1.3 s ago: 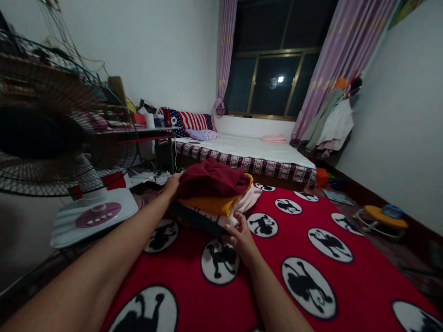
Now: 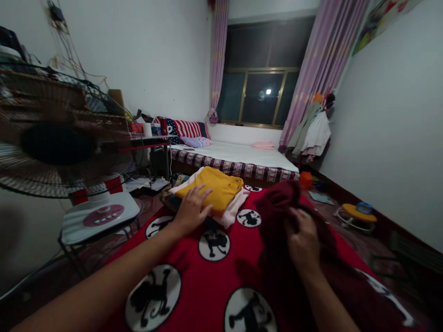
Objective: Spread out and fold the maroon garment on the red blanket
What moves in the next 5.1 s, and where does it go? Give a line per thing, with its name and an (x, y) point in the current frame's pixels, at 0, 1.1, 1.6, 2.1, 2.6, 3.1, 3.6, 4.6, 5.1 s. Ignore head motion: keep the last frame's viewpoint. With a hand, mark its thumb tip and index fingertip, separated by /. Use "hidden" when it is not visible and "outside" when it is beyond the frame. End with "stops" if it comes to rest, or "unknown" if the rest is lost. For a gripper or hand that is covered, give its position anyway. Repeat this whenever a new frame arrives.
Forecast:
maroon sweatshirt: (294, 231) (292, 252) (294, 254) (308, 258) outside (264, 302) (288, 319) (281, 264) (272, 268)
yellow sweatshirt: (211, 187) (200, 170) (201, 205) (197, 207) stops
left hand: (211, 208)/(213, 192) (220, 129)/(210, 122) (227, 207)/(225, 191) (229, 243)/(238, 229) (241, 289)/(239, 256) (250, 322)/(251, 281) outside (253, 217)/(251, 207) (274, 325)/(265, 266)
right hand: (288, 223)/(287, 212) (264, 245)/(261, 234) (266, 245)/(265, 230) (330, 243)/(325, 233) outside (300, 290)/(302, 273) (399, 326)/(386, 310) (362, 196)/(356, 179) (291, 330)/(288, 270)

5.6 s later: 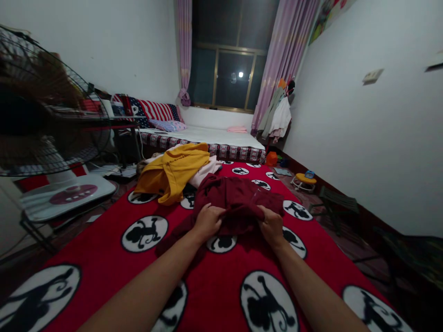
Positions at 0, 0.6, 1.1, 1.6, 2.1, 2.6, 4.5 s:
maroon sweatshirt: (232, 203) (229, 234) (231, 227) (224, 238) (220, 233) (222, 224) (298, 242)
left hand: (224, 218)/(230, 213) (233, 228)/(244, 227) (255, 261)/(260, 238) (219, 207)/(210, 184) (196, 196)/(195, 200) (183, 179)/(184, 174) (240, 210)/(244, 206)
right hand: (255, 212)/(253, 209) (216, 197)/(216, 195) (191, 225)/(188, 224) (266, 233)/(270, 219) (274, 230)/(276, 231) (282, 215)/(281, 212) (338, 236)/(333, 230)

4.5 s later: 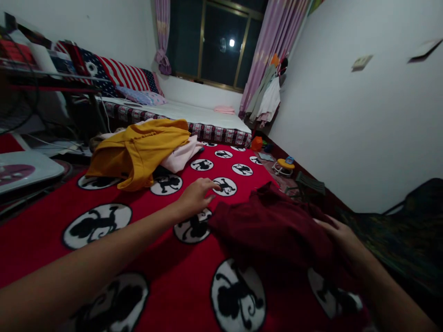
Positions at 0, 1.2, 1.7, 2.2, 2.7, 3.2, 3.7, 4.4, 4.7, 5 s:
maroon sweatshirt: (273, 226) (208, 192) (213, 200) (205, 184) (202, 185) (207, 181) (210, 230) (208, 231) (215, 227) (226, 192)
left hand: (218, 197)/(223, 192) (237, 266)/(250, 254) (190, 210)/(198, 192) (137, 152)/(141, 154) (183, 206)/(197, 195) (196, 196)/(200, 196) (195, 219)/(188, 222) (182, 187)/(195, 185) (189, 189)/(206, 185) (199, 142)/(210, 134)
right hand: (312, 220)/(307, 214) (240, 183)/(243, 172) (224, 224)/(220, 201) (255, 225)/(248, 226) (245, 204)/(230, 183) (262, 192)/(254, 181) (259, 193)/(257, 197) (239, 192)/(240, 191) (261, 180)/(254, 175) (262, 150)/(261, 144)

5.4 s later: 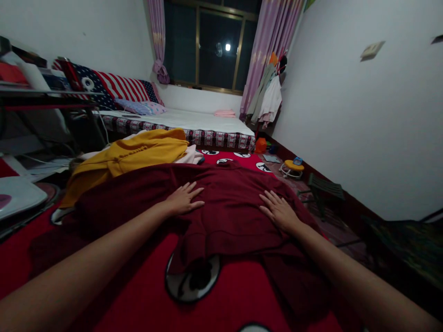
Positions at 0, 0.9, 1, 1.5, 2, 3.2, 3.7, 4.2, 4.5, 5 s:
maroon sweatshirt: (228, 210) (219, 210) (221, 209) (222, 213) (221, 211) (204, 211) (207, 213) (216, 228) (224, 221) (231, 224)
left hand: (204, 204)/(204, 190) (183, 207)/(189, 203) (182, 205)/(188, 202) (183, 204)/(188, 201) (182, 204)/(187, 201) (126, 219)/(141, 215) (138, 242)/(156, 234) (161, 243)/(171, 248) (209, 248)/(219, 234) (220, 221)/(222, 215)
right hand: (259, 208)/(258, 195) (256, 213)/(253, 210) (257, 214)/(254, 210) (268, 296)/(268, 270) (364, 323)/(346, 329) (266, 249)/(256, 246) (270, 245)/(258, 240) (304, 260)/(279, 243) (304, 252)/(280, 235) unknown

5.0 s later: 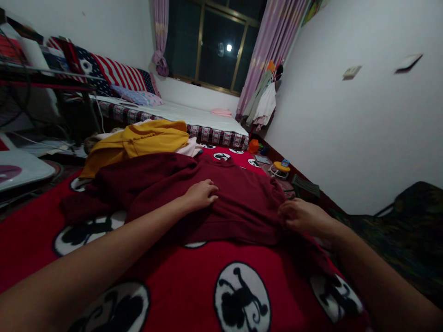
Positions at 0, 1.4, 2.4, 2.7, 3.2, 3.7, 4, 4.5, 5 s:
maroon sweatshirt: (225, 201) (210, 207) (218, 212) (216, 209) (216, 206) (210, 200) (204, 200) (203, 202) (209, 205)
left hand: (217, 198)/(218, 195) (222, 189)/(221, 184) (208, 157)/(204, 155) (208, 160)/(205, 154) (220, 184)/(214, 170) (203, 202)/(200, 188) (182, 199)/(187, 194) (176, 168)/(177, 167) (187, 166)/(192, 157)

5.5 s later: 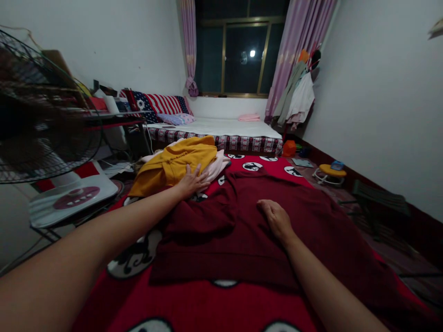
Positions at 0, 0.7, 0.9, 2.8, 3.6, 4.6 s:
left hand: (201, 186)/(211, 186) (189, 185)/(200, 186) (196, 186)/(200, 185) (228, 167)/(230, 167) (245, 204)/(242, 191) (165, 263)/(186, 266)
right hand: (262, 202)/(256, 204) (263, 201)/(256, 206) (260, 202)/(254, 206) (257, 204)/(254, 206) (250, 211)/(252, 198) (372, 299)/(333, 281)

